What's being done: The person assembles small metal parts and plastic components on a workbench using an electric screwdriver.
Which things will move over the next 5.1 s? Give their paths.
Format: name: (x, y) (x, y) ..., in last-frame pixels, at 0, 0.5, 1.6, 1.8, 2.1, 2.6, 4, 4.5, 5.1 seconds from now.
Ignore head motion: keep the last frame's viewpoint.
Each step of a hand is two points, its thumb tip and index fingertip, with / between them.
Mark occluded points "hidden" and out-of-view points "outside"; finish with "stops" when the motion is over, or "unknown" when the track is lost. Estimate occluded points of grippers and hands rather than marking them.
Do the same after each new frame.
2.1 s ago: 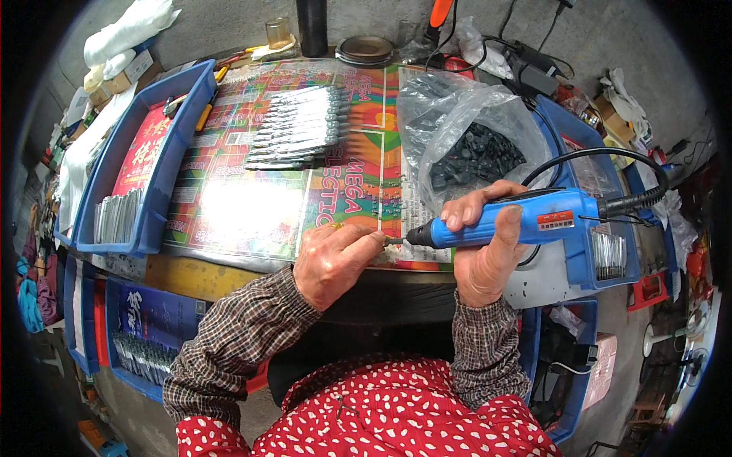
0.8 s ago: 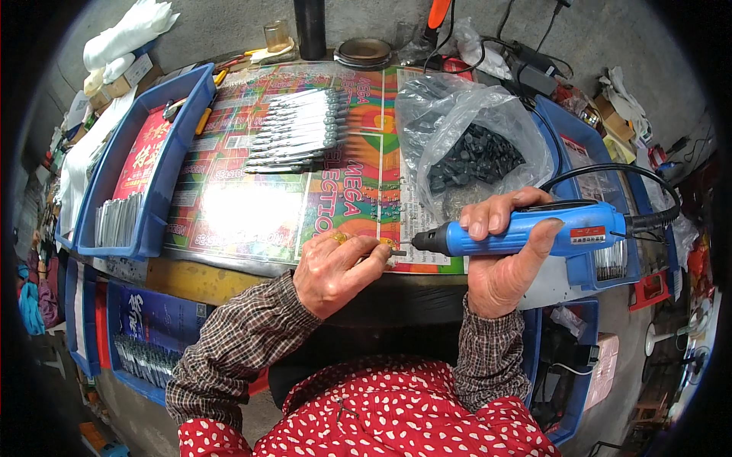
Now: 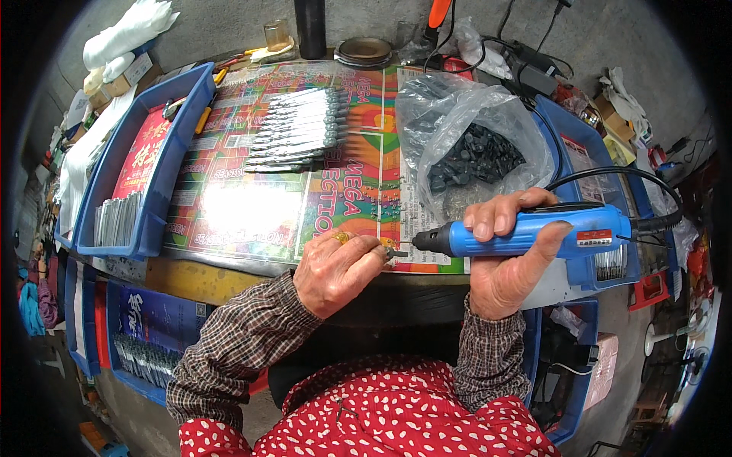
right hand: (574, 232)/(527, 197) (573, 235)/(529, 196) (588, 244)/(534, 203) (591, 250)/(534, 205) (590, 250)/(532, 205) (592, 249)/(537, 206) (582, 243)/(534, 208) unknown

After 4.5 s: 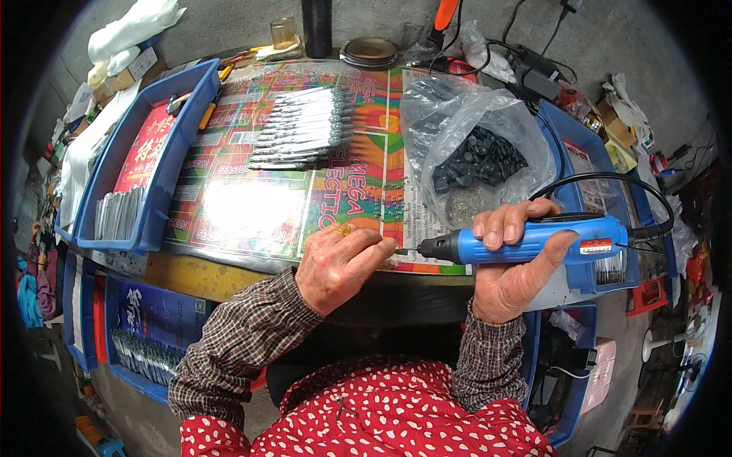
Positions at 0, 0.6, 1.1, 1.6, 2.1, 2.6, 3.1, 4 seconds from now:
left hand: (382, 259)/(389, 241) (377, 256)/(387, 242) (375, 258)/(384, 246) (372, 260)/(382, 246) (375, 261)/(384, 246) (372, 265)/(381, 250) stops

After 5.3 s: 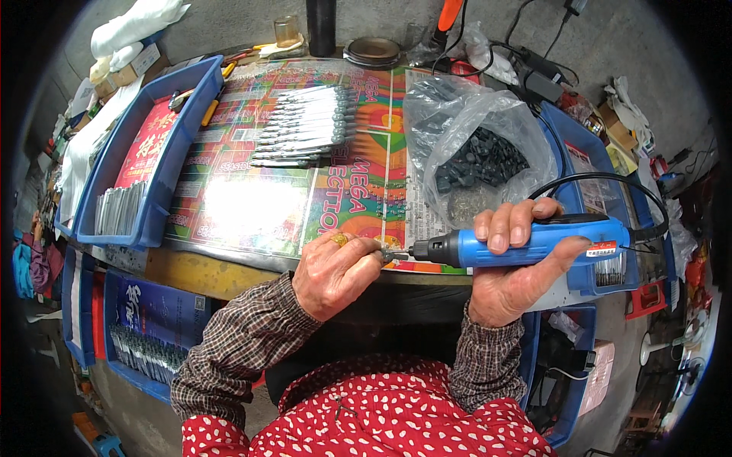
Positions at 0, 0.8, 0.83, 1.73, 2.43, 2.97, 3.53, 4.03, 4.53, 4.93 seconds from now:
blue electric screwdriver: (525, 243) (522, 243) (522, 243) (524, 240) (520, 240) (512, 239) (501, 233) (524, 238) stops
left hand: (373, 264)/(374, 257) (378, 257)/(388, 238) (377, 258)/(388, 239) (372, 260)/(385, 246) (371, 261)/(379, 250) (370, 263)/(381, 249) (371, 262)/(379, 248) (369, 266)/(377, 253) (371, 264)/(380, 255) (369, 265)/(374, 254)
right hand: (593, 252)/(541, 210) (589, 249)/(537, 211) (589, 249)/(537, 211) (588, 243)/(539, 207) (577, 243)/(529, 208) (557, 240)/(510, 207) (532, 230)/(494, 200) (587, 241)/(534, 200) (595, 251)/(539, 202) (595, 252)/(537, 203)

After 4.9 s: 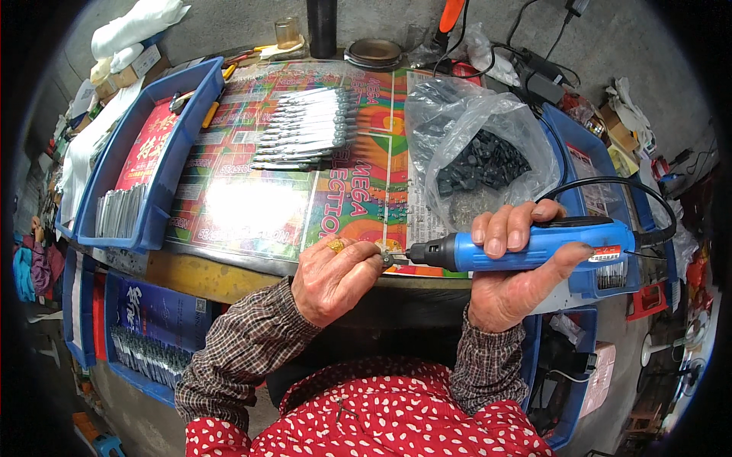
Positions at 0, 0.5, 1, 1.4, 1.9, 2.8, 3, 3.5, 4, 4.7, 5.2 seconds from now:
blue electric screwdriver: (526, 248) (523, 246) (526, 245) (527, 246) (528, 247) (503, 261) (500, 261) (494, 262) stops
metal compass with dark plastic head: (372, 260) (372, 258) (371, 257) (372, 257) (369, 262) (347, 279) (346, 279) (343, 282) (339, 282) stops
left hand: (371, 269)/(375, 258) (377, 260)/(387, 243) (373, 262)/(387, 244) (374, 261)/(385, 245) (372, 269)/(383, 254) (350, 290)/(357, 275) (351, 287)/(357, 276) (350, 293)/(351, 282) (353, 287)/(358, 271) (351, 292)/(349, 285) (350, 290)/(356, 270)
right hand: (597, 257)/(540, 208) (592, 255)/(535, 208) (592, 254)/(539, 208) (592, 254)/(539, 210) (595, 257)/(543, 214) (582, 272)/(517, 221) (579, 274)/(514, 221) (574, 276)/(508, 223) stops

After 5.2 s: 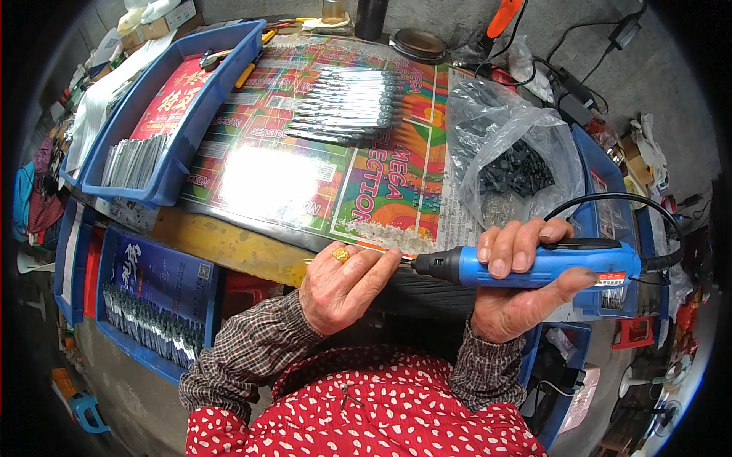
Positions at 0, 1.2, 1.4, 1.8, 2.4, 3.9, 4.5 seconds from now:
blue electric screwdriver: (532, 264) (534, 265) (534, 264) (534, 262) (535, 260) hidden (524, 240)
metal compass with dark plastic head: (364, 265) (363, 269) (364, 270) (363, 270) (367, 272) (356, 289) (388, 249)
left hand: (377, 273)/(390, 253) (375, 280)/(379, 269) (374, 283)/(379, 269) (374, 285)/(378, 272) (376, 280)/(386, 262) (367, 275)/(373, 266) (398, 242)/(401, 234)

